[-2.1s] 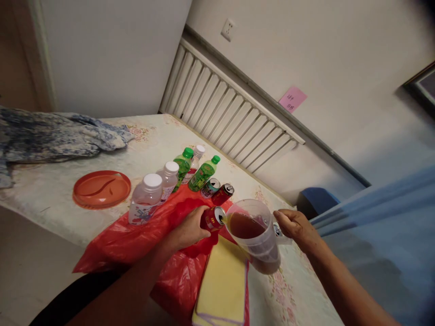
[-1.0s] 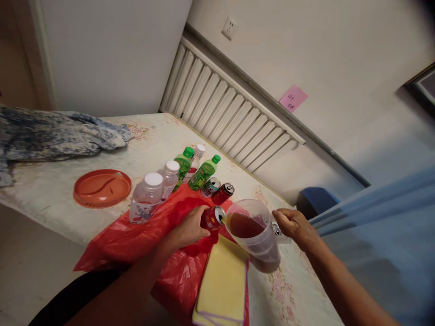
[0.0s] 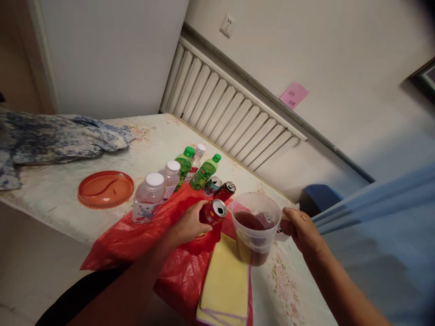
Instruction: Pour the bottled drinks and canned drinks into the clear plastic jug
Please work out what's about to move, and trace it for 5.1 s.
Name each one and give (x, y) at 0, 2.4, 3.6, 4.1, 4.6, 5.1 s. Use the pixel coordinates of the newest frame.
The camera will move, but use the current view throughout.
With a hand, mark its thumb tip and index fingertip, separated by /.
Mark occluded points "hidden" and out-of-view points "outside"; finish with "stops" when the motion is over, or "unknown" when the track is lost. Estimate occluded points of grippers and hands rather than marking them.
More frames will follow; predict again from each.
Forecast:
clear plastic jug: (255, 228) (217, 203) stops
red can with silver rim: (213, 213) (257, 274) (286, 240) stops
left hand: (209, 227)/(213, 205) (239, 293)/(251, 253) (244, 276)/(248, 257) (242, 278)/(247, 258) (240, 278)/(246, 258) (237, 279)/(245, 259)
right hand: (282, 207)/(292, 227) (249, 293)/(250, 264) (281, 243)/(285, 239) (276, 245)/(282, 241) stops

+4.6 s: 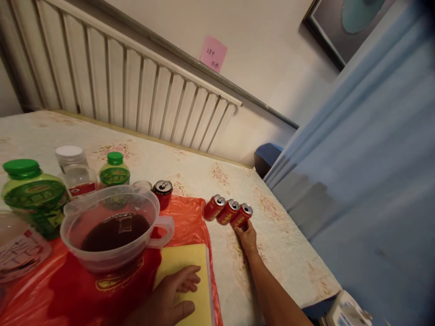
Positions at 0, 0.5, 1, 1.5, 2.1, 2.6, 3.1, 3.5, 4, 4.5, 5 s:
red can with black rim: (162, 194) (162, 194) (162, 194) (162, 194) (163, 193) (164, 193) (165, 193) (186, 206) (197, 247) (182, 285) (178, 287)
left hand: (189, 307)/(199, 270) (186, 311)/(197, 272) (184, 313)/(196, 276) (178, 317)/(193, 284) outside/(182, 290) outside/(180, 292) (168, 319)/(181, 288) (177, 304)/(184, 266) (179, 295)/(179, 251) (177, 325)/(188, 264) (174, 321)/(183, 266)
right hand: (235, 225)/(240, 219) (235, 225)/(240, 219) (235, 226)/(239, 220) (225, 230)/(227, 221) unknown

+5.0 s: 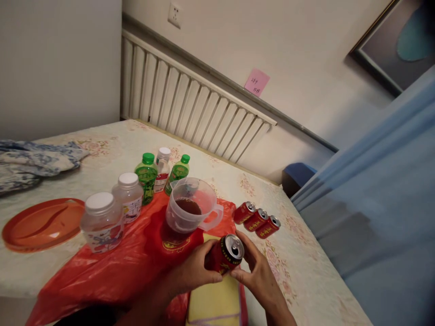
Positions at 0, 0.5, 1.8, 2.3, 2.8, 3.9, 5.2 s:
red can with silver rim: (268, 227) (268, 227) (268, 227) (268, 227) (268, 227) (268, 227) (280, 260)
right hand: (229, 272)/(235, 232) (228, 271)/(234, 234) (227, 275)/(232, 244) (226, 275)/(231, 243) (226, 277)/(233, 244) (278, 256)/(276, 246) (293, 262)/(288, 239)

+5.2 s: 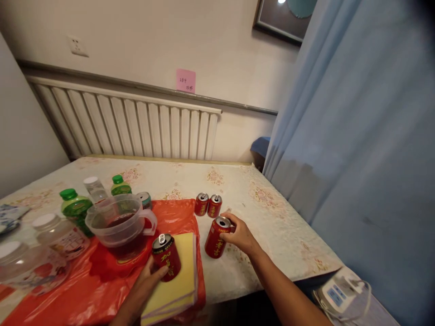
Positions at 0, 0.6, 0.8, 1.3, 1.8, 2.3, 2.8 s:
red can with silver rim: (217, 237) (209, 253) (205, 258) (203, 263) (204, 260) (205, 256) (212, 245)
right hand: (223, 235)/(219, 217) (213, 257)/(207, 230) (210, 261)/(203, 234) (207, 267)/(200, 237) (207, 266)/(201, 238) (206, 267)/(202, 242) (215, 252)/(211, 229)

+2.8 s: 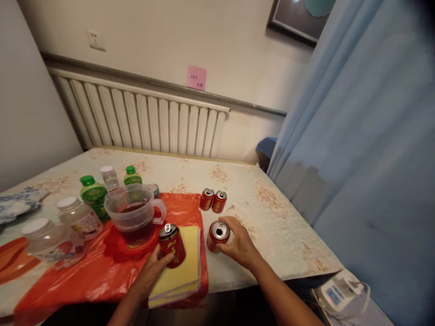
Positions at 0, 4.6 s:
red can with silver rim: (217, 236) (231, 202)
right hand: (221, 243)/(218, 221) (227, 210)/(234, 200)

